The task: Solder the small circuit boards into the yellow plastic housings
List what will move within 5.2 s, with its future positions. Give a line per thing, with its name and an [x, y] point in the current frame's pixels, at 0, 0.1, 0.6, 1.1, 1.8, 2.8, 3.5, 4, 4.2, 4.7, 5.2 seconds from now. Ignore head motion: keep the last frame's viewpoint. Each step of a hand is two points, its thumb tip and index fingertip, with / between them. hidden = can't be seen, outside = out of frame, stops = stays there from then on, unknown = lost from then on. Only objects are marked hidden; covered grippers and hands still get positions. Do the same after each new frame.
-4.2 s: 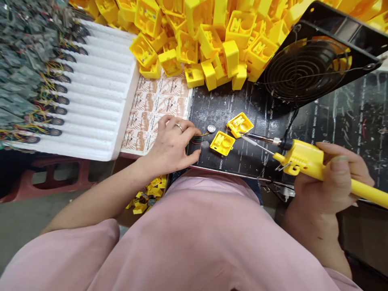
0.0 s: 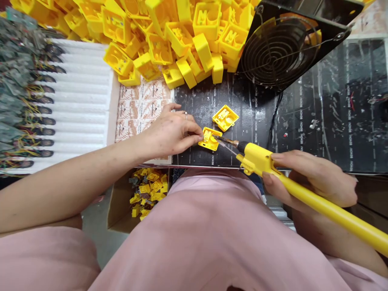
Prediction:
yellow soldering gun: [261, 162] [261, 163] [262, 162] [261, 162] [259, 163] [260, 154] [261, 154] [261, 155] [263, 138] [266, 103] [242, 100]
yellow plastic housing: [210, 139] [210, 139] [210, 139] [211, 140] [210, 139] [209, 139] [210, 142] [211, 141] [212, 141] [210, 140] [127, 207]
left hand: [198, 134]/[198, 140] [199, 134]/[199, 138] [199, 133]/[198, 139] [199, 136]/[197, 141] [201, 135]/[196, 141] [198, 133]/[197, 136] [204, 126]/[197, 133] [204, 129]/[199, 136] [203, 128]/[198, 135] [203, 141]/[205, 125] unknown

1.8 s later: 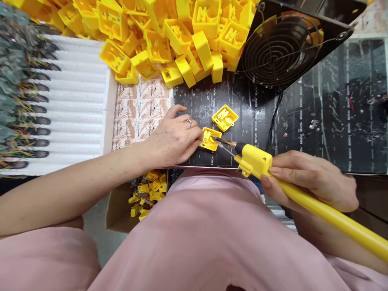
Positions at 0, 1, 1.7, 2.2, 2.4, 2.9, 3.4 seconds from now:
yellow soldering gun: [259, 164] [261, 155] [262, 155] [262, 156] [264, 138] [267, 103] [242, 99]
yellow plastic housing: [210, 139] [209, 139] [209, 142] [211, 141] [212, 141] [210, 140] [125, 208]
left hand: [201, 135]/[195, 141] [197, 133]/[197, 136] [204, 126]/[196, 132] [203, 128]/[199, 136] [203, 128]/[197, 135] [203, 141]/[204, 125] unknown
right hand: [260, 171]/[271, 178] [261, 163]/[280, 140] unknown

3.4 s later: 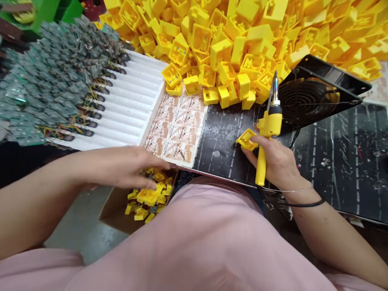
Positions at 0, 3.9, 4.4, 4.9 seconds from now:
yellow soldering gun: [269, 127] hidden hidden [270, 172]
yellow plastic housing: [247, 140] [249, 155] stops
yellow plastic housing: [192, 85] [226, 153] stops

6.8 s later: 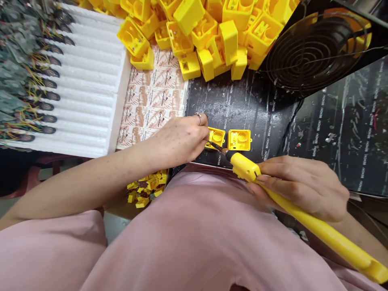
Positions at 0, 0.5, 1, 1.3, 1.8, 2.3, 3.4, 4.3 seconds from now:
yellow soldering gun: [249, 171] [260, 149] [272, 128] [279, 116] [253, 122] [263, 121] [243, 118] [262, 121]
yellow plastic housing: [239, 140] [239, 140] [239, 140] [238, 140] [225, 143] [232, 139] [221, 137] [239, 141]
yellow plastic housing: [215, 138] [215, 139] [213, 138] [198, 139] hidden hidden hidden hidden
yellow plastic housing: [133, 37] [133, 37] [133, 37] [133, 37] [132, 44] [174, 96] [185, 134] [219, 136]
left hand: [203, 137]/[199, 142] [204, 136]/[200, 143] [207, 147]/[214, 125] [198, 147]/[205, 129] [139, 73]/[127, 61] [171, 104]/[176, 89] [176, 128]/[201, 115] outside/[5, 90]

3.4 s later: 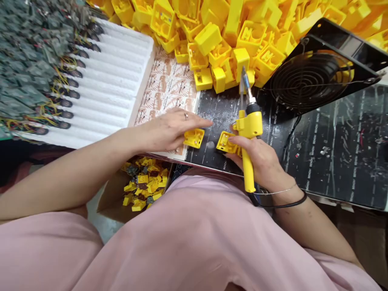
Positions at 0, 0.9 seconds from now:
yellow soldering gun: [249, 127] [267, 130]
yellow plastic housing: [228, 143] [242, 148]
yellow plastic housing: [194, 138] [226, 142]
left hand: [186, 132]/[209, 122] [29, 81]/[30, 86]
right hand: [225, 151]/[224, 140] [240, 150]/[245, 129]

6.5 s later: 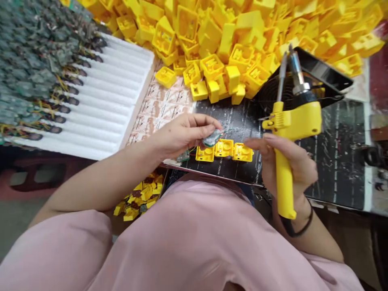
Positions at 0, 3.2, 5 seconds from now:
yellow plastic housing: [224, 148] [222, 149] [215, 152]
left hand: [220, 127]/[222, 132] [215, 146]/[209, 151] [206, 152]/[220, 138]

